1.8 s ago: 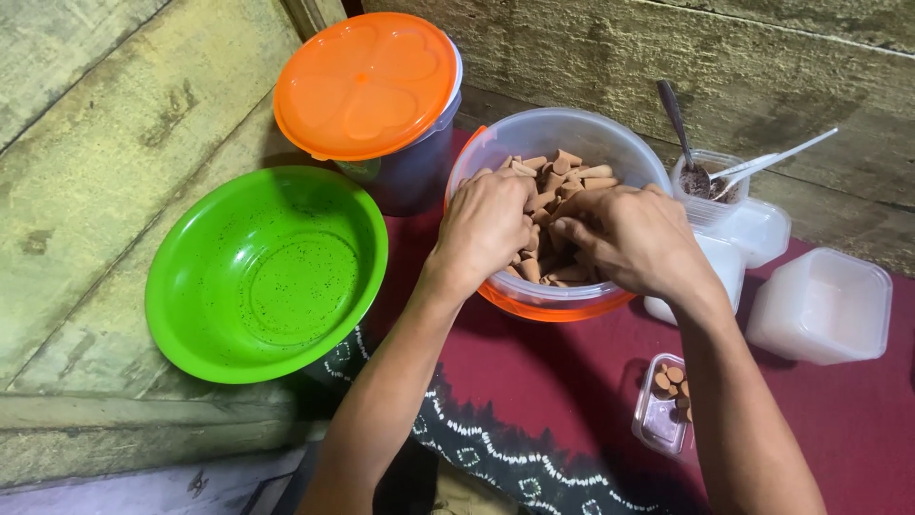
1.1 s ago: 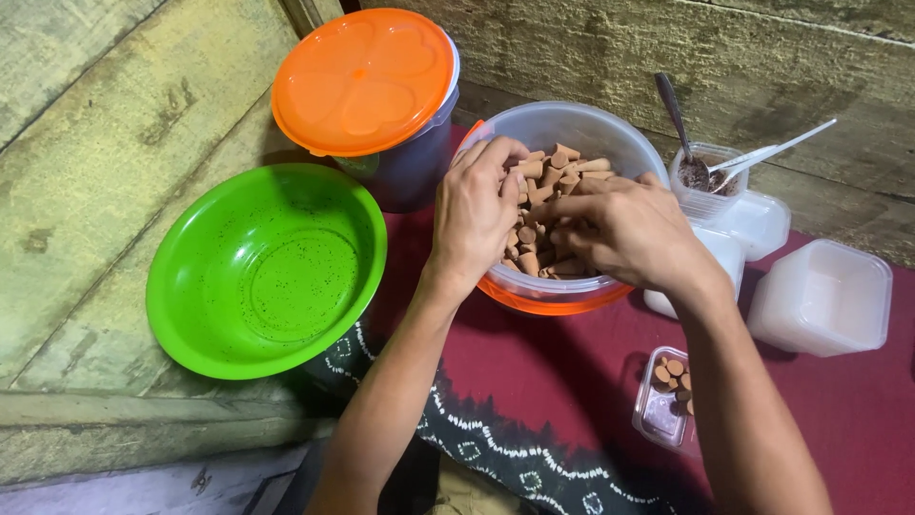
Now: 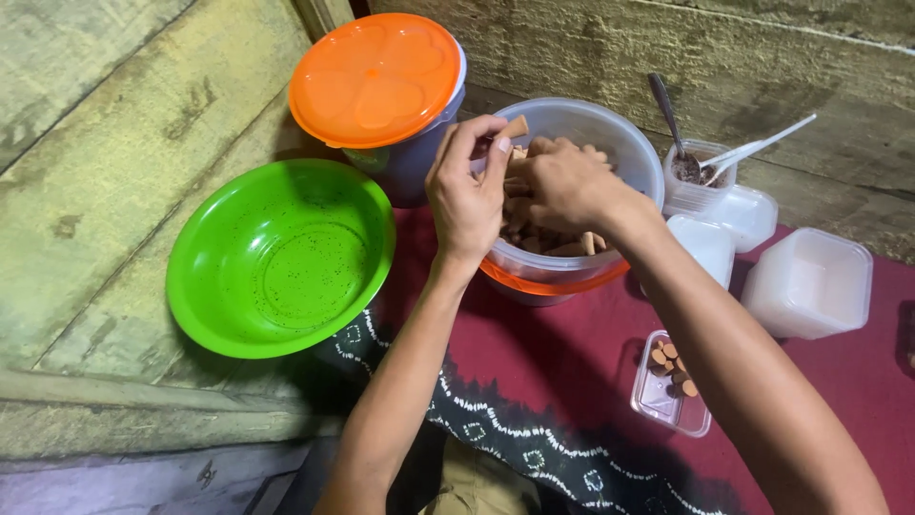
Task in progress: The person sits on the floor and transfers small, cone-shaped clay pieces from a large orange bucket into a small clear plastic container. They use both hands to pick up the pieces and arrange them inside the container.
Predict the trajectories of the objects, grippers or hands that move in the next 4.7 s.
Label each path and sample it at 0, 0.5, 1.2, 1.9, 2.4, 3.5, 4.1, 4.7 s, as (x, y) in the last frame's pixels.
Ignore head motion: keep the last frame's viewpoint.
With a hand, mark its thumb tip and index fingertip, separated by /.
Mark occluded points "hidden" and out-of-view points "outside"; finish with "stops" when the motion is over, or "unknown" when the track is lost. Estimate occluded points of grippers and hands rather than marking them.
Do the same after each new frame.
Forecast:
small tan clay cone: (513, 129) (522, 139) (684, 255) (722, 316) (687, 360) (682, 342) stops
small tan clay cone: hidden hidden (751, 286) (753, 338) (726, 368) (688, 374) (673, 378) (671, 377)
left hand: (501, 137)/(505, 123) (509, 148)/(514, 138) (661, 264)/(669, 246) (707, 312)/(720, 300) (692, 363)/(690, 355) (688, 340)/(687, 333) stops
right hand: (528, 209)/(528, 193) (544, 195)/(552, 172) (744, 313)/(768, 253) (746, 359)/(749, 320) (723, 388)/(720, 360) (694, 390)/(694, 369) (677, 397)/(682, 377) (682, 396)/(687, 380)

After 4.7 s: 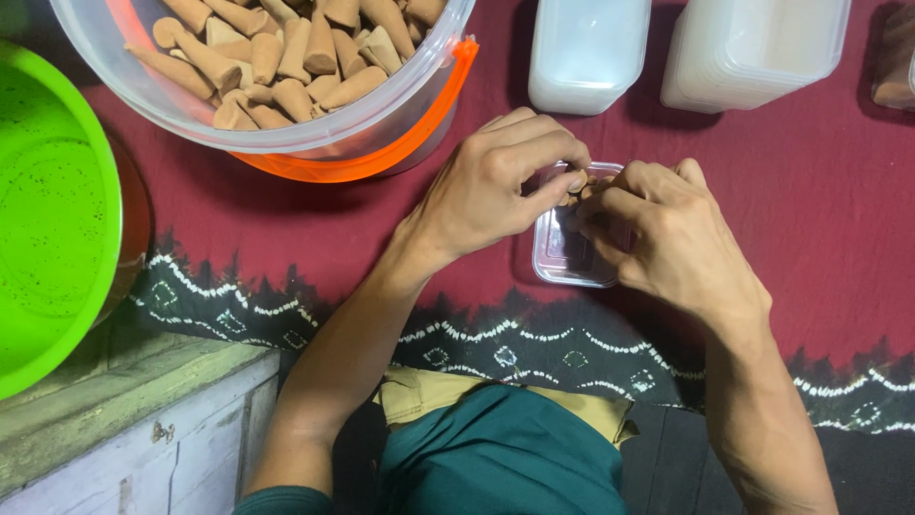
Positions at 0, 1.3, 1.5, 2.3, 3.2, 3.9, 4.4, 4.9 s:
small tan clay cone: (578, 182) (611, 175) (609, 178) (573, 183) stops
left hand: (584, 170)/(581, 167) (595, 182)/(585, 176) (590, 188)/(583, 178) (578, 155)/(571, 157) stops
right hand: (594, 236)/(598, 215) (614, 190)/(629, 151) (612, 191)/(625, 160) (577, 237)/(578, 206) (578, 235)/(570, 204) (580, 235)/(573, 204) (568, 231)/(580, 201) (570, 232)/(572, 206)

